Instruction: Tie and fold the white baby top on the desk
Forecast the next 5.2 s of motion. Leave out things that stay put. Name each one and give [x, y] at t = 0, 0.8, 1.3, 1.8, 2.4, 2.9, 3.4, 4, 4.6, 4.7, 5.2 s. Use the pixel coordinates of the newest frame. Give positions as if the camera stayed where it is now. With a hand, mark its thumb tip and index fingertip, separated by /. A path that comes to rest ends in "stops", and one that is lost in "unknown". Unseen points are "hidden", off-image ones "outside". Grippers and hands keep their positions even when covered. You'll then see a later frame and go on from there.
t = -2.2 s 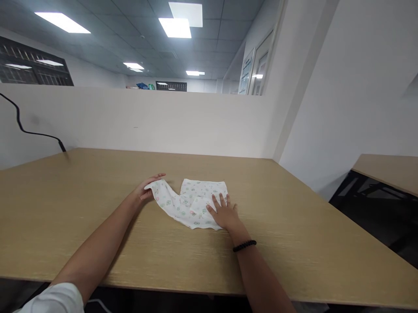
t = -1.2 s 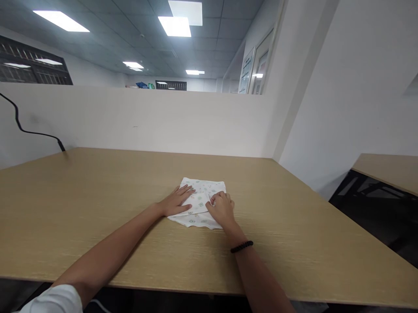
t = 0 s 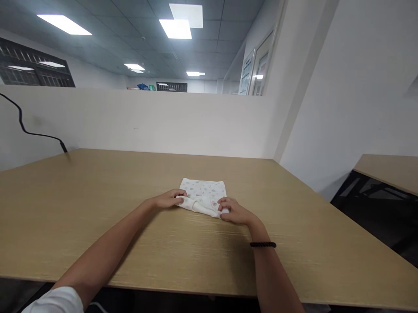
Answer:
left hand: [186, 202]/[185, 204] [184, 207]/[190, 199] [183, 191]/[186, 192] [187, 192]/[186, 190] [185, 197]/[183, 188] [185, 195]/[184, 187] [192, 199]/[191, 187] [197, 204]/[200, 191] [198, 207]/[198, 195] [194, 203]/[192, 193] [184, 200]/[185, 192]
right hand: [222, 218]/[218, 214] [221, 208]/[217, 205] [221, 197]/[219, 198] [223, 196]/[223, 198] [229, 202]/[228, 202] [229, 202]/[228, 202] [221, 196]/[226, 188] [211, 200]/[214, 188] [208, 206]/[213, 195] [212, 203]/[218, 195] [227, 203]/[229, 201]

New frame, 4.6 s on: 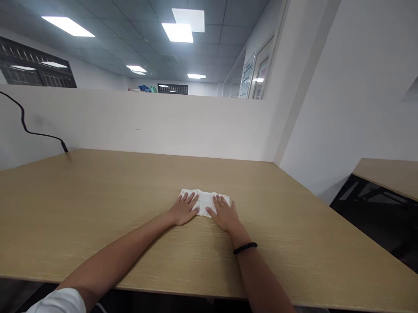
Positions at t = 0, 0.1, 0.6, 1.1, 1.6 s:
left hand: [199, 209]/[198, 197] [194, 205]/[192, 195] [185, 201]/[185, 194] [182, 195]/[182, 190] [199, 209]/[204, 197]
right hand: [208, 208]/[213, 197] [212, 205]/[219, 197] [227, 205]/[229, 203] [229, 200]/[230, 196] [207, 209]/[206, 198]

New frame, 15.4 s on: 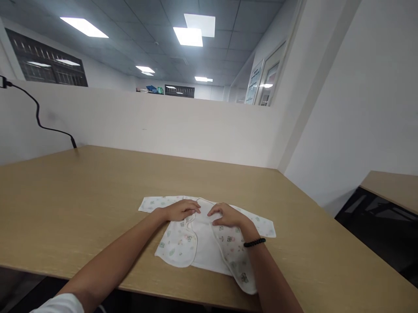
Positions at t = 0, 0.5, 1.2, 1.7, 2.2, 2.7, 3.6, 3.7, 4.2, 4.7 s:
left hand: [197, 213]/[202, 214] [200, 203]/[198, 206] [202, 214]/[204, 213] [202, 212]/[204, 214] [203, 213]/[204, 214] [201, 214]/[203, 214] [202, 214]/[202, 214] [202, 214]/[202, 215] [201, 214]/[200, 215] [203, 212]/[198, 213]
right hand: [214, 224]/[208, 218] [214, 208]/[215, 209] [209, 211]/[207, 212] [206, 213]/[204, 211] stops

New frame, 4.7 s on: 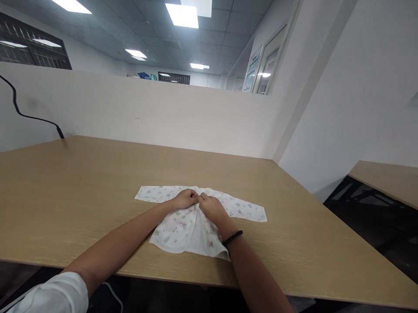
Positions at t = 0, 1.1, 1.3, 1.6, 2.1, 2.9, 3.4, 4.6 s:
white patterned baby top: [197, 221] [198, 212] stops
left hand: [199, 201]/[194, 202] [195, 203]/[198, 194] [195, 203]/[195, 202] [197, 204]/[193, 206] stops
right hand: [203, 203]/[199, 203] [212, 194]/[209, 192] [200, 208]/[198, 209] [203, 210]/[206, 208] [206, 207]/[206, 207] [201, 207]/[201, 207] stops

